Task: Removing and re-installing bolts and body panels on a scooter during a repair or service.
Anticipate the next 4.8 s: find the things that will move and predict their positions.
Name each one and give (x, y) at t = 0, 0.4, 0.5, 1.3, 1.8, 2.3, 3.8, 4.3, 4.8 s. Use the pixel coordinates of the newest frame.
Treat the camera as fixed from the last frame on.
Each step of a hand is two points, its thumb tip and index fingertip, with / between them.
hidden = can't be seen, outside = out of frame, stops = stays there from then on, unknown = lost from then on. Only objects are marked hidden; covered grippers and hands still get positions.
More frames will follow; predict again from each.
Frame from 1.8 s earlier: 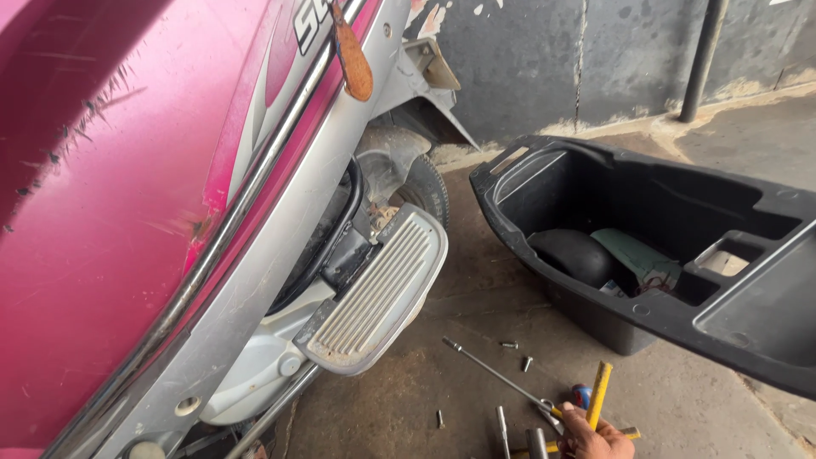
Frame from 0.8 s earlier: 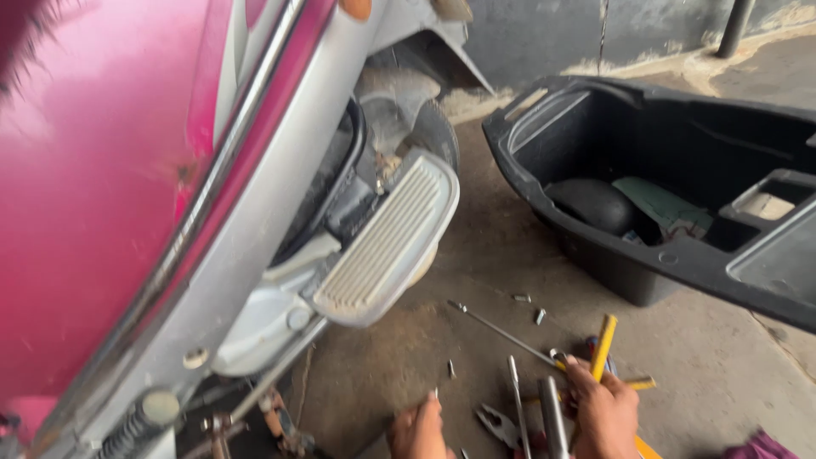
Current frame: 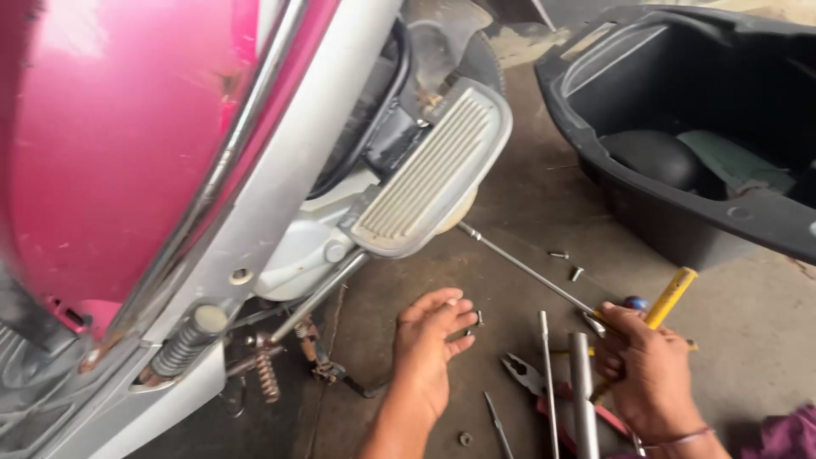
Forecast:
yellow T-handle socket wrench: (592, 312) (636, 328) (612, 318) (416, 325) (404, 318) (385, 346) (367, 324) (380, 327) (381, 322)
left hand: (453, 304)/(455, 294) (420, 278)/(426, 266) (378, 265)/(389, 248) (324, 229)/(332, 208) (324, 252)/(320, 220) (369, 304)/(426, 362) (321, 273)/(346, 246) (328, 273)/(339, 247) (323, 268)/(335, 238)
right hand: (609, 307)/(615, 322) (656, 318)/(649, 321) (638, 310)/(623, 306) (427, 322)/(424, 321) (422, 297)/(417, 301) (487, 203)/(431, 271) (514, 419)/outside (464, 457)/outside unknown

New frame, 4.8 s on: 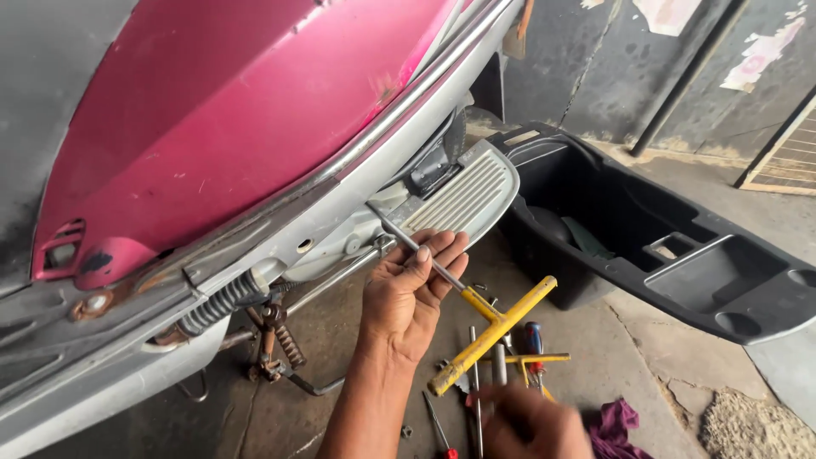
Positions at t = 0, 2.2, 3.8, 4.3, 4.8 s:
yellow T-handle socket wrench: (464, 291) (452, 295) (434, 307) (428, 318) (415, 315)
left hand: (426, 250)/(433, 232) (418, 256)/(424, 242) (403, 256)/(409, 242) (397, 254)/(406, 241) (384, 240)/(384, 243)

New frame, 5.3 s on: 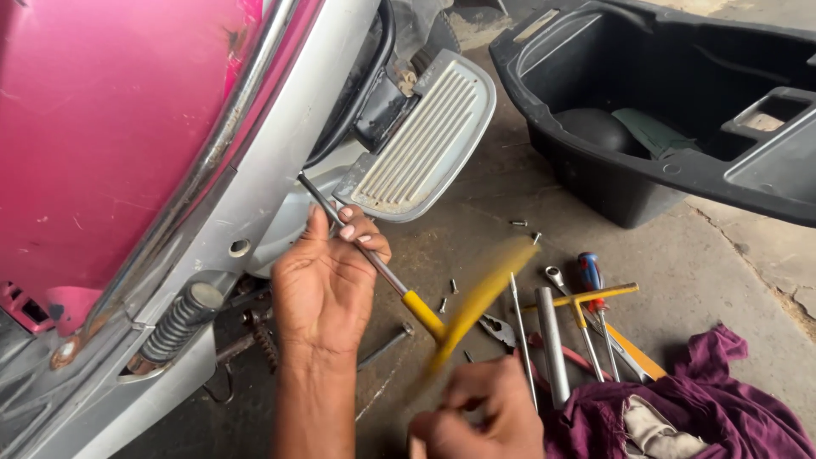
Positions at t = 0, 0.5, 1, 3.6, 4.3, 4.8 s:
yellow T-handle socket wrench: (407, 295) (415, 317) (502, 343) (557, 314) (523, 345) (366, 358)
left hand: (314, 207)/(331, 202) (339, 231)/(342, 224) (322, 244)/(342, 239) (293, 326)/(301, 280) (289, 340)/(293, 313) (269, 335)/(246, 287)
right hand: (463, 366)/(465, 361) (460, 385)/(494, 334) (533, 365)/(550, 303) (612, 318)/(577, 312) (536, 350)/(527, 338) (348, 394)/(366, 340)

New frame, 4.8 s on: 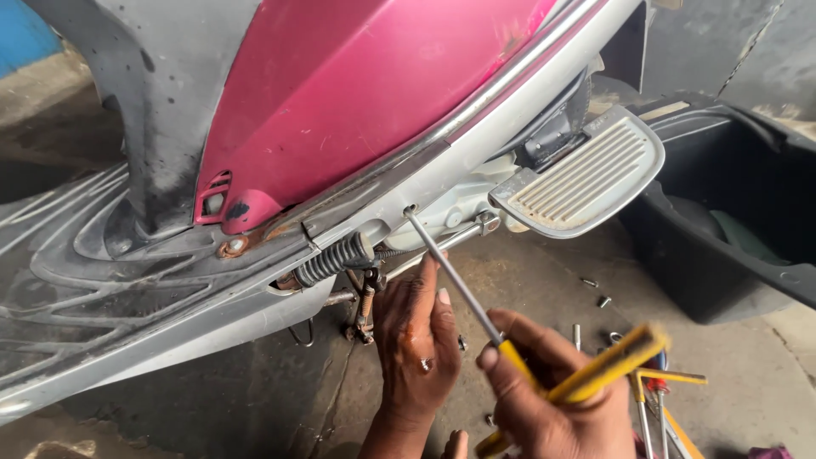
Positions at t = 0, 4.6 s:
left hand: (438, 293)/(431, 248) (446, 271)/(455, 243)
right hand: (483, 367)/(498, 329) (568, 402)/(556, 415)

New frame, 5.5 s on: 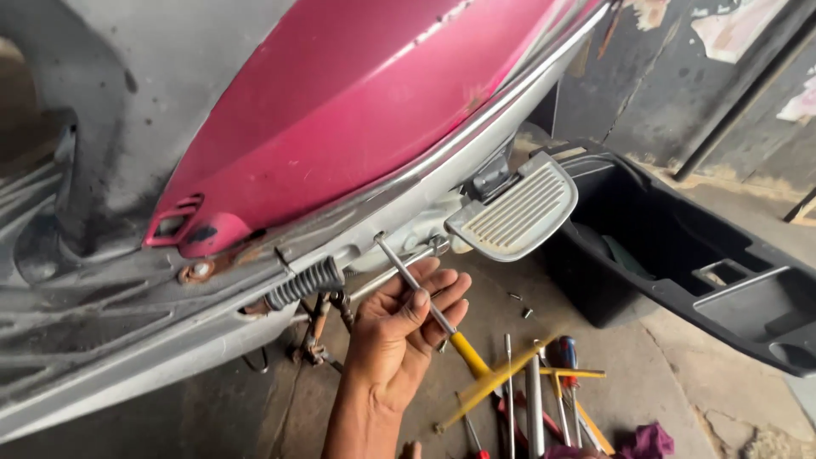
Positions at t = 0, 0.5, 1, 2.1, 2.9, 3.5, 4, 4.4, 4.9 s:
yellow T-handle socket wrench: (454, 335) (464, 339) (526, 376) outside (646, 452) (572, 430) (508, 431) (438, 389) (447, 382)
left hand: (426, 292)/(433, 265) (427, 286)/(432, 261) (483, 324)/(484, 304) (449, 348)/(456, 352) (398, 319)/(388, 291) (376, 333)/(358, 295) (367, 291)/(364, 280) (372, 294)/(369, 289) (398, 328)/(405, 333)

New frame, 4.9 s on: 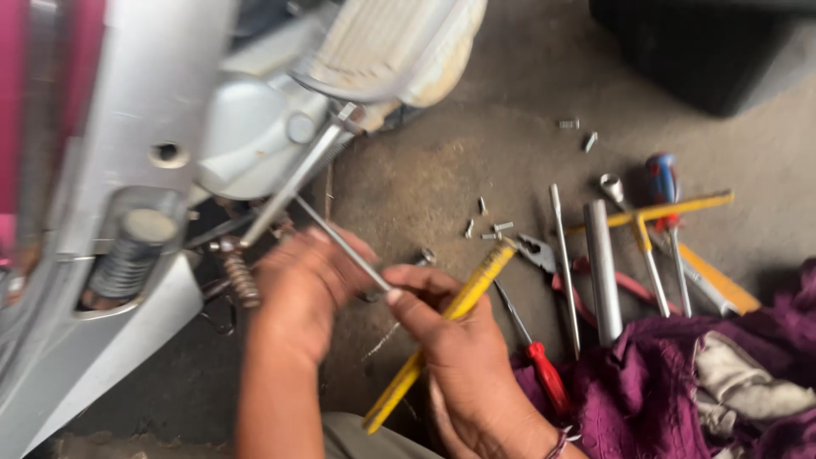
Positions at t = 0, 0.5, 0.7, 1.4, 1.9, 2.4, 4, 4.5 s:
yellow T-handle socket wrench: (390, 292) (386, 289) (384, 282) (390, 277) (333, 328) (378, 305) (369, 315) (372, 314)
left hand: (325, 233)/(343, 236) (404, 300)/(408, 347) (383, 283)/(404, 326) (350, 292)/(390, 349) (370, 292)/(398, 299) (319, 268)/(338, 236) (303, 255)/(308, 230) (301, 251)/(306, 229)
right hand: (397, 301)/(390, 279) (533, 171)/(478, 213) (481, 154)/(487, 216) (468, 141)/(484, 191) (281, 337)/(301, 364) unknown

